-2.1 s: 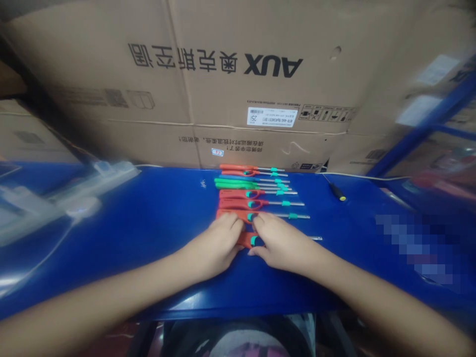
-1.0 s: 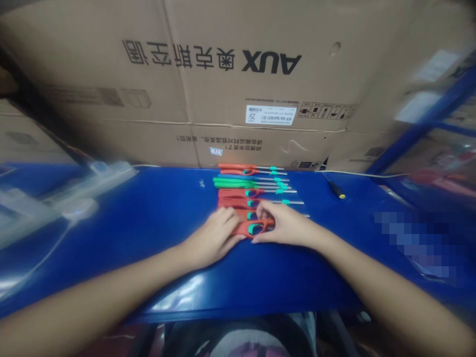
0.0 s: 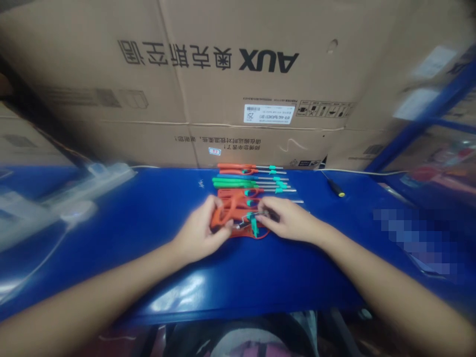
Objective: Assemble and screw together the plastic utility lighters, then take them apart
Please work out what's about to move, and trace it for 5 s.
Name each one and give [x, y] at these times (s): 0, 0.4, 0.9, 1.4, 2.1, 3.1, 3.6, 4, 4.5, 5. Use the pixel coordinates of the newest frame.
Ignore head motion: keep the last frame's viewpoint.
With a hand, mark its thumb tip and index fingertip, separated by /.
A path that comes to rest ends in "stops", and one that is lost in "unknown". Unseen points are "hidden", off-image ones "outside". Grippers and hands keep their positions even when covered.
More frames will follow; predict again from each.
orange utility lighter casing: [235, 216] [236, 222] [224, 205] [227, 208] [232, 227] [237, 233] [192, 227] [178, 198] [167, 174] [166, 175]
metal lighter nozzle with inner mechanism: [265, 217] [260, 213] [281, 201] [256, 227] [262, 224] [322, 178] [339, 184] [340, 183] [338, 184] [345, 191]
left hand: [230, 221]/[223, 215] [238, 231]/[232, 228] [228, 215]/[222, 216] [250, 231]/[250, 224] [225, 239]/[230, 228] [236, 241]/[242, 229] [187, 236]/[190, 230] unknown
right hand: [260, 218]/[262, 218] [259, 215]/[258, 218] [278, 196]/[281, 203] [250, 235]/[248, 223] [262, 225]/[264, 226] [311, 181]/[316, 178] [322, 176]/[330, 174] [323, 178]/[332, 174] [322, 174]/[328, 172] [252, 218]/[251, 214]

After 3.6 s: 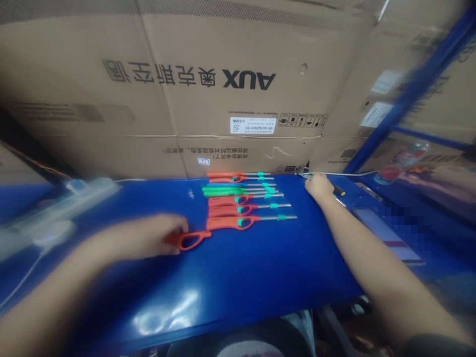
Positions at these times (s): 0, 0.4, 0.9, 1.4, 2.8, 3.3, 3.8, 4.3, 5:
orange utility lighter casing: [183, 240] [168, 211] [155, 187] stops
orange utility lighter casing: [229, 222] [229, 222] [229, 222] [228, 224] [235, 238] [236, 238] [238, 239] [239, 239] [235, 229]
metal lighter nozzle with inner mechanism: [278, 217] [278, 217] [278, 217] hidden [286, 228] [286, 226] [288, 228] hidden hidden
right hand: [307, 180]/[314, 177] [307, 182]/[315, 178] [306, 179]/[311, 176] [243, 225]/[242, 222] [243, 252]/[245, 233] [242, 251]/[248, 232] [242, 252]/[248, 235] [242, 255]/[250, 235] [238, 241]/[249, 222]

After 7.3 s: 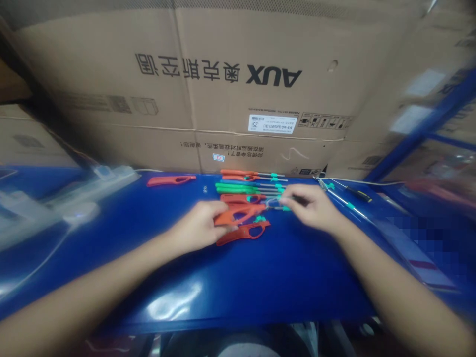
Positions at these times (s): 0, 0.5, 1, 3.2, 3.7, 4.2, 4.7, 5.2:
orange utility lighter casing: [237, 214] [233, 204] [239, 222] [172, 189] [175, 182] stops
red utility lighter casing: hidden hidden hidden [245, 214] [245, 213] [243, 227] [248, 234] [246, 233]
metal lighter nozzle with inner mechanism: [284, 200] [260, 226] [266, 216] [346, 200] stops
metal lighter nozzle with inner mechanism: hidden hidden hidden [295, 209] [295, 209] [302, 221] [306, 229] [291, 226]
left hand: [240, 225]/[226, 227] [252, 222]/[244, 227] [244, 238]/[238, 225] [171, 195]/[171, 185] [171, 184]/[174, 172] [224, 214]/[225, 207] [241, 243]/[242, 234] [247, 240]/[248, 231]
right hand: [281, 199]/[286, 206] [244, 239]/[253, 223] [261, 220]/[257, 218] [264, 220]/[266, 220] [263, 221]/[266, 221] [257, 237]/[260, 223] [257, 247]/[263, 234] [257, 242]/[261, 233]

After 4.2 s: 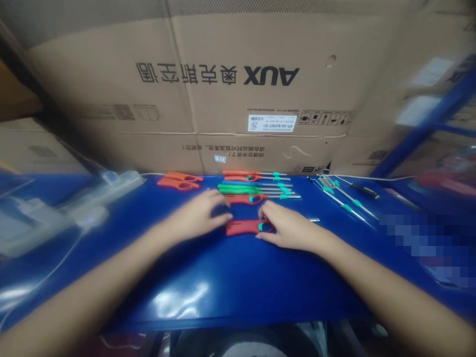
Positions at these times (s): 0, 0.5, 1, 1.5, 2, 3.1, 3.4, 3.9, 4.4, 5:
red utility lighter casing: [246, 227] [251, 234] [249, 233] [249, 219] [232, 192] [246, 224] [230, 202] [229, 206] [231, 205] [242, 217]
metal lighter nozzle with inner mechanism: [305, 220] [309, 228] [294, 225] [279, 223] [265, 220] [278, 212] [286, 194] [260, 220] [261, 210] [277, 212]
left hand: [227, 215]/[227, 208] [244, 243]/[245, 234] [250, 241]/[251, 231] [246, 227]/[245, 220] [233, 204]/[234, 204] [241, 226]/[248, 221] [241, 210]/[239, 211] [253, 212]/[250, 219] [250, 213]/[246, 219] [240, 235]/[244, 213]
right hand: [260, 237]/[263, 223] [261, 247]/[266, 234] [260, 242]/[264, 233] [263, 232]/[265, 222] [262, 224]/[264, 229] [273, 210]/[272, 217] [279, 195]/[281, 200] [250, 233]/[256, 217] [256, 213]/[261, 209] [267, 217]/[271, 218]

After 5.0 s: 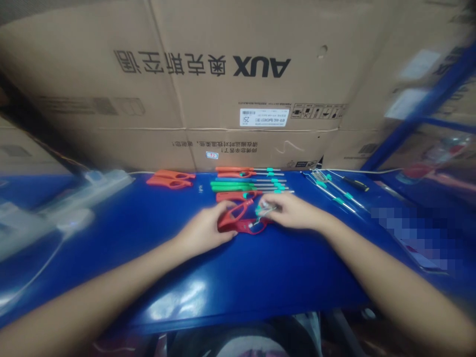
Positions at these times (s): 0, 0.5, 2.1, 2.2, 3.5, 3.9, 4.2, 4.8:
red utility lighter casing: [234, 214] [236, 212] [165, 197] [165, 195] [166, 190] stops
red utility lighter casing: [234, 196] [234, 196] [234, 196] [234, 196] [237, 224] [240, 232] stops
metal lighter nozzle with inner mechanism: [269, 208] [327, 177] [333, 192] stops
metal lighter nozzle with inner mechanism: [277, 191] [277, 191] hidden hidden [289, 215] [290, 218] [293, 222] [298, 231]
left hand: [234, 232]/[237, 209] [224, 227]/[235, 210] [148, 207]/[160, 204] [150, 204]/[160, 201] [231, 232]/[234, 224] [233, 242]/[240, 230] [243, 242]/[242, 231] [242, 239]/[244, 229]
right hand: [261, 213]/[265, 214] [319, 176]/[322, 174] [270, 198]/[269, 201] [270, 199]/[269, 202] [255, 234]/[258, 219] [253, 243]/[258, 226] [253, 243]/[258, 228] [250, 240]/[255, 231]

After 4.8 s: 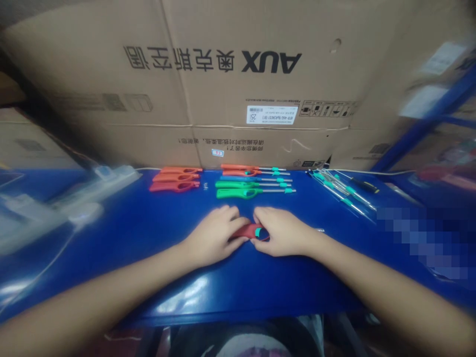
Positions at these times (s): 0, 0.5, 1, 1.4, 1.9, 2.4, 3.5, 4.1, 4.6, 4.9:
red utility lighter casing: [248, 231] [247, 224] [248, 217] [246, 211] [239, 212] [236, 207] [241, 218] [241, 219] [244, 220] [243, 223]
metal lighter nozzle with inner mechanism: [305, 231] [291, 224] [278, 217] [268, 212] [269, 211] [274, 203] [270, 211] [324, 175] [329, 180] [334, 188]
left hand: [246, 237]/[249, 227] [248, 229]/[249, 219] [244, 222]/[247, 218] [241, 216]/[244, 206] [247, 229]/[241, 212] [241, 216]/[232, 215] [242, 229]/[244, 220] [234, 229]/[240, 216] [242, 227]/[243, 218] [241, 228]/[241, 218]
right hand: [255, 239]/[260, 230] [251, 241]/[264, 221] [251, 235]/[261, 210] [260, 217]/[264, 220] [261, 216]/[266, 220] [269, 202]/[269, 210] [258, 213]/[252, 209] [317, 172]/[317, 172] [314, 176]/[317, 169] [275, 194]/[271, 184]

